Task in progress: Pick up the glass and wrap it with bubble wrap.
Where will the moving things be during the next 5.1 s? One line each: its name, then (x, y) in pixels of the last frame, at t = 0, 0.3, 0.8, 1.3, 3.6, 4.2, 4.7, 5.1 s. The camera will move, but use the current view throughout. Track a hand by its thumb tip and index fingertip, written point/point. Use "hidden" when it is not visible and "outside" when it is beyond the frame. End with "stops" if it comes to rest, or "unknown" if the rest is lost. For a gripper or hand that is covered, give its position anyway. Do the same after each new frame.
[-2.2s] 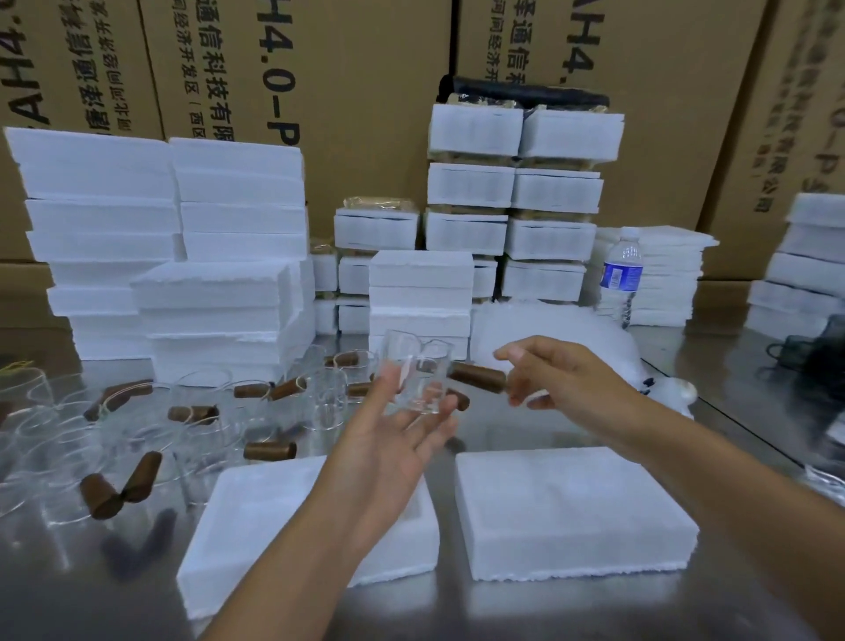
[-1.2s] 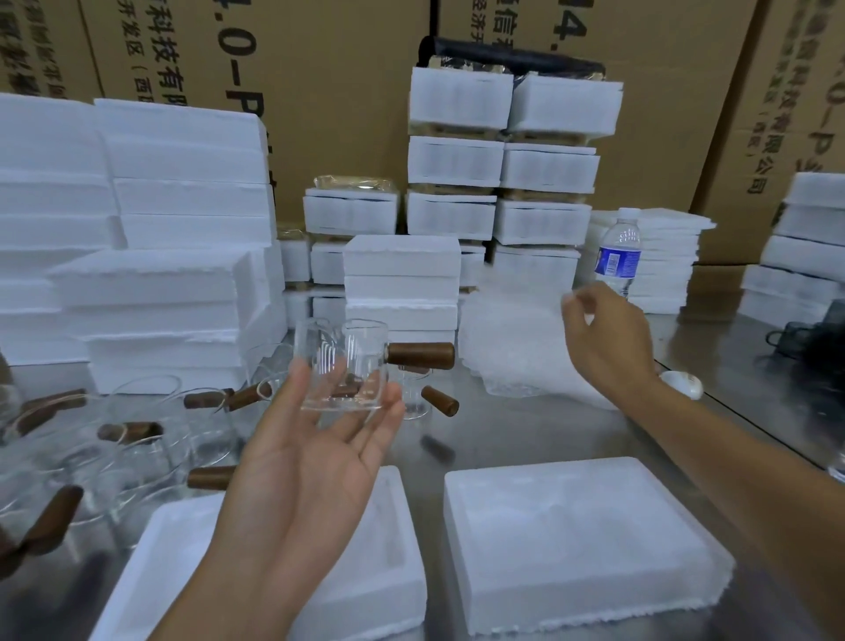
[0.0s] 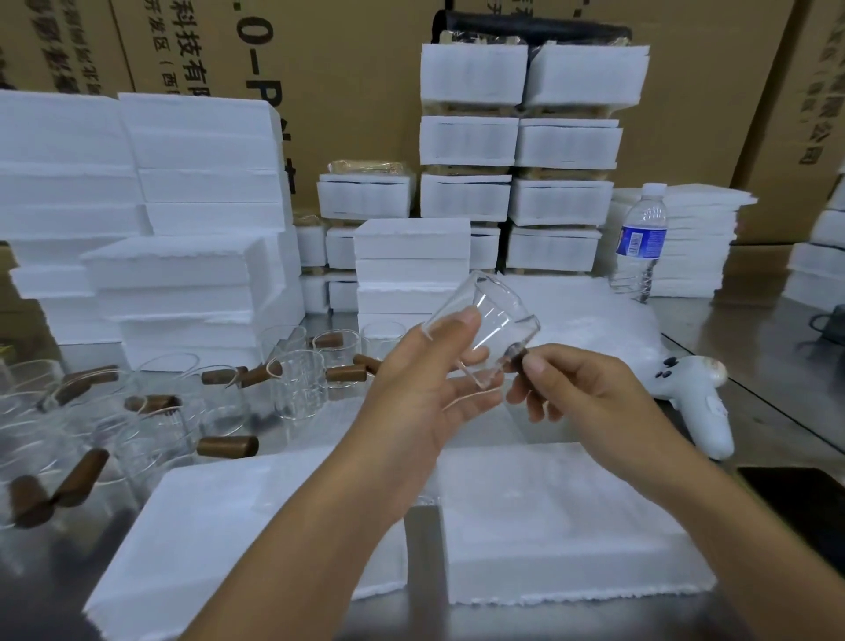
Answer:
glass cup with wooden handle: (483, 328) (540, 311) (545, 297) (514, 337) (474, 377) (436, 333) (512, 392) (522, 414)
bubble wrap bag: (363, 430) (363, 430) (423, 417) (452, 380) (559, 381) (505, 301) (597, 344) (566, 378)
left hand: (480, 317)/(483, 320) (522, 418)/(491, 365) (473, 407)/(477, 426) (442, 350)/(450, 354) (475, 348)/(451, 331) (454, 332)/(448, 300) (553, 444)/(492, 317) (579, 471)/(531, 379)
right hand: (522, 359)/(499, 376) (574, 330)/(552, 346) (577, 327)/(556, 336) (555, 350)/(544, 365) (571, 355)/(543, 357) (543, 364)/(500, 365) (605, 321)/(592, 327) (551, 355)/(563, 342)

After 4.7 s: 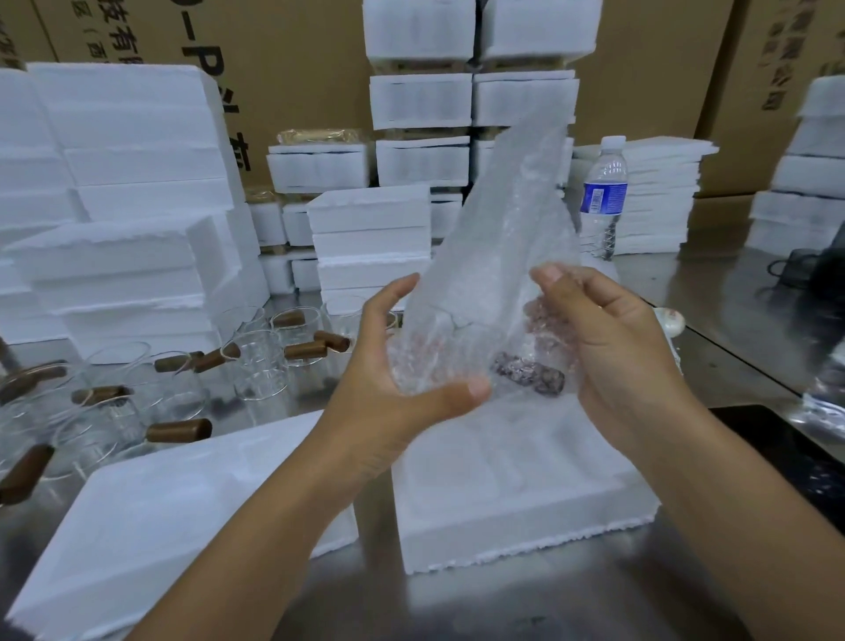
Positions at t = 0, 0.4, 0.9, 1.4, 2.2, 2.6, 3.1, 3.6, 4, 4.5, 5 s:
glass cup with wooden handle: (452, 352) (463, 373) (448, 362) (449, 362) (448, 369) (466, 383) (467, 392) (465, 428) (465, 437) stops
bubble wrap bag: (486, 284) (465, 321) (456, 325) (450, 341) (450, 364) (466, 379) (481, 384) (473, 424) (471, 435) stops
white foam box lid: (188, 518) (188, 518) (188, 518) (188, 518) (188, 518) (188, 518) (188, 518) (188, 518) (188, 518) (188, 518) (203, 550)
left hand: (489, 399)/(431, 277) (516, 423)/(473, 338) (508, 409)/(460, 322) (514, 407)/(451, 287) (507, 417)/(449, 291) (517, 415)/(486, 330) (521, 433)/(444, 406) (496, 481)/(433, 442) (482, 459)/(432, 461) (416, 455)/(408, 348) (358, 523)/(375, 387)
right hand: (540, 272)/(530, 280) (493, 312)/(500, 297) (459, 319)/(464, 383) (466, 320)/(473, 340) (466, 343)/(475, 390) (482, 309)/(470, 350) (509, 339)/(502, 377) (526, 412)/(524, 414) (500, 428)/(508, 410) (510, 339)/(506, 337) (521, 398)/(503, 391)

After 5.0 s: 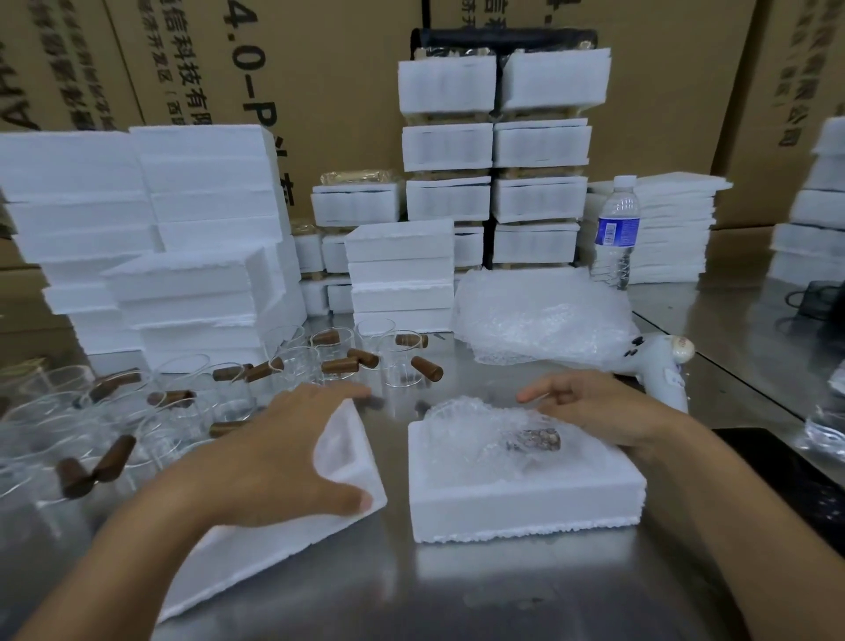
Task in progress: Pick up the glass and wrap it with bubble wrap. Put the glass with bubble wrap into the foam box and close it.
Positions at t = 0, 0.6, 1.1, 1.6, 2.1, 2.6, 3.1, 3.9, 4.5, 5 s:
white foam box base: (524, 477) (524, 477) (524, 477) (524, 477) (475, 497) (469, 494) (451, 451) (470, 433) hidden hidden
white foam box lid: (271, 509) (402, 265) (472, 376) (433, 409) (444, 420) (438, 416) (396, 381) (426, 365) hidden hidden
left hand: (386, 505)/(403, 393) (332, 291)/(233, 204) (404, 456)/(363, 319) (390, 468)/(373, 351) (395, 475)/(382, 365) (394, 503)/(379, 365) (382, 469)/(344, 339) (397, 465)/(335, 333) unknown
right hand: (531, 413)/(515, 405) (529, 318)/(502, 339) (548, 317)/(529, 326) (511, 353)/(539, 365) (514, 381)/(506, 376) unknown

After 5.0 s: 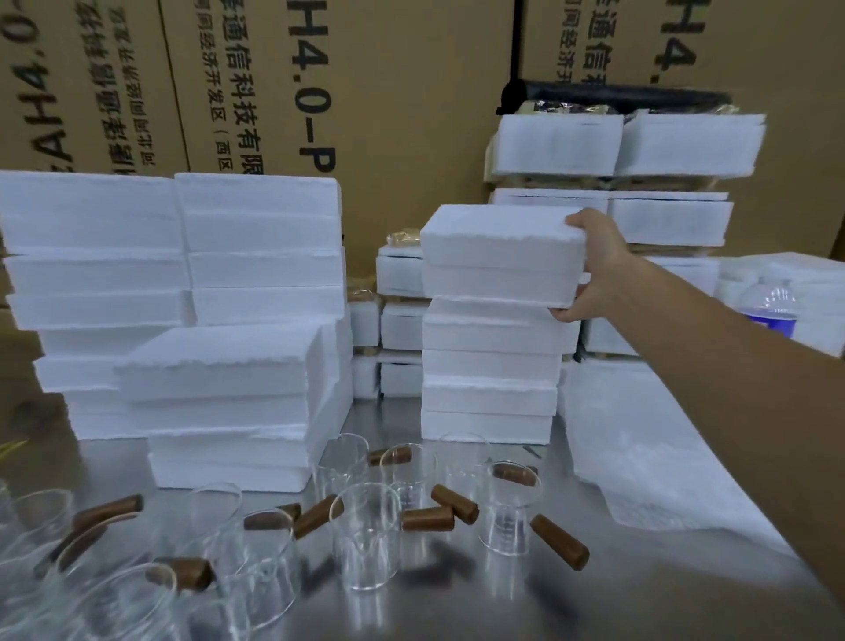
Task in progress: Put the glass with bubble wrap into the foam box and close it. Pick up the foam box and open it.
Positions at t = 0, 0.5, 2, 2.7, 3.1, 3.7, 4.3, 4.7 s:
white foam box lid: (220, 362) (220, 362) hidden hidden hidden hidden outside (786, 630)
white foam box base: (224, 411) (224, 411) hidden hidden hidden hidden outside outside

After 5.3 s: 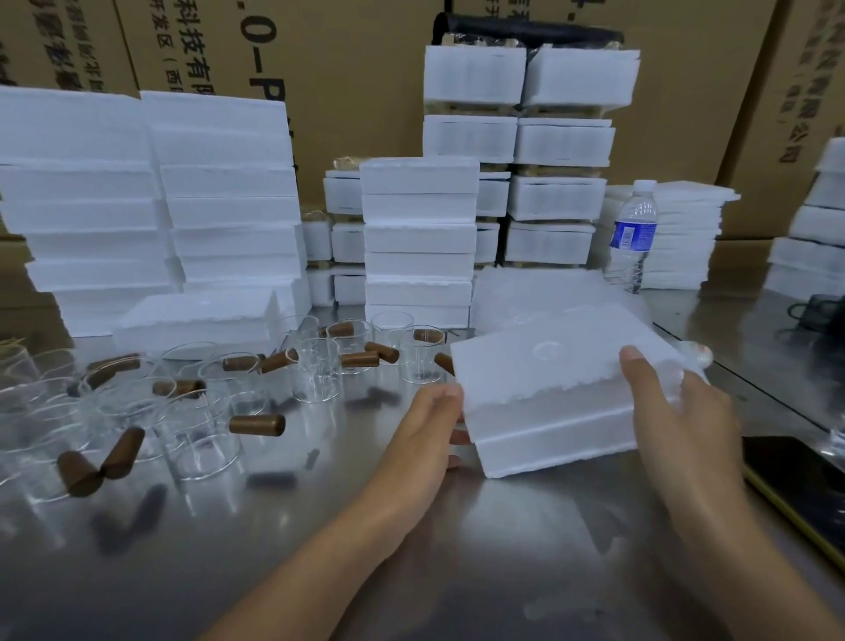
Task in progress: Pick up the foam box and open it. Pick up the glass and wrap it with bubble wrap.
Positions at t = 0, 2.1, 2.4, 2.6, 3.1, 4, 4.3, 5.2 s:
white foam box lid: (568, 363) (579, 423) stops
white foam box base: (570, 430) (405, 421) stops
glass cup with wooden handle: (198, 434) (198, 434) (250, 362) (288, 310) (381, 353) (347, 344) (320, 329) (374, 350)
bubble wrap bag: hidden hidden hidden hidden (523, 318) (557, 310) (503, 287) (430, 421)
left hand: (456, 387)/(478, 390) (281, 301)/(288, 312) (312, 312)/(334, 313) (289, 305)/(289, 310) (348, 314)/(399, 337) (331, 321)/(375, 331) (289, 307)/(352, 309) (361, 335)/(391, 325)

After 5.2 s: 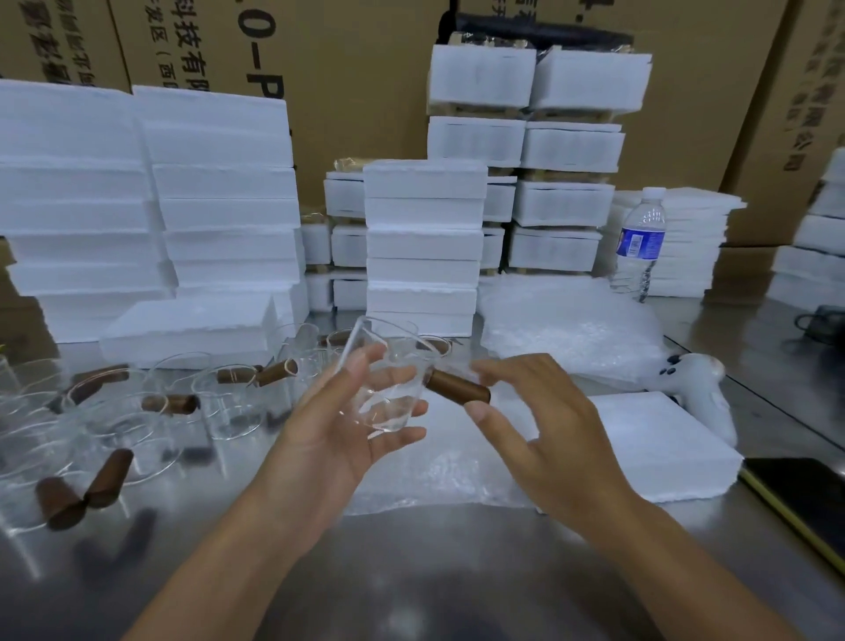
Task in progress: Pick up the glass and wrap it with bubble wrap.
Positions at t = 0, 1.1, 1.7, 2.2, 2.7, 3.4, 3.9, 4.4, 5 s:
glass cup with wooden handle: (385, 374) (531, 284) (538, 286) (477, 340) (467, 352) (470, 347) (465, 350) (428, 363) (403, 358)
bubble wrap bag: (436, 443) (436, 443) (414, 440) (402, 362) (416, 334) (467, 364) (499, 377) (476, 360) (460, 336)
left hand: (377, 363)/(401, 342) (482, 414)/(467, 438) (472, 399)/(465, 422) (414, 336)/(425, 350) (492, 372)/(486, 361) (398, 339)/(393, 316) (456, 360)/(432, 315) (394, 332)/(427, 323) (370, 326)/(422, 315)
right hand: (457, 397)/(453, 363) (565, 337)/(551, 325) (567, 336)/(552, 321) (535, 366)/(528, 354) (509, 379)/(496, 377) (534, 421)/(518, 424) unknown

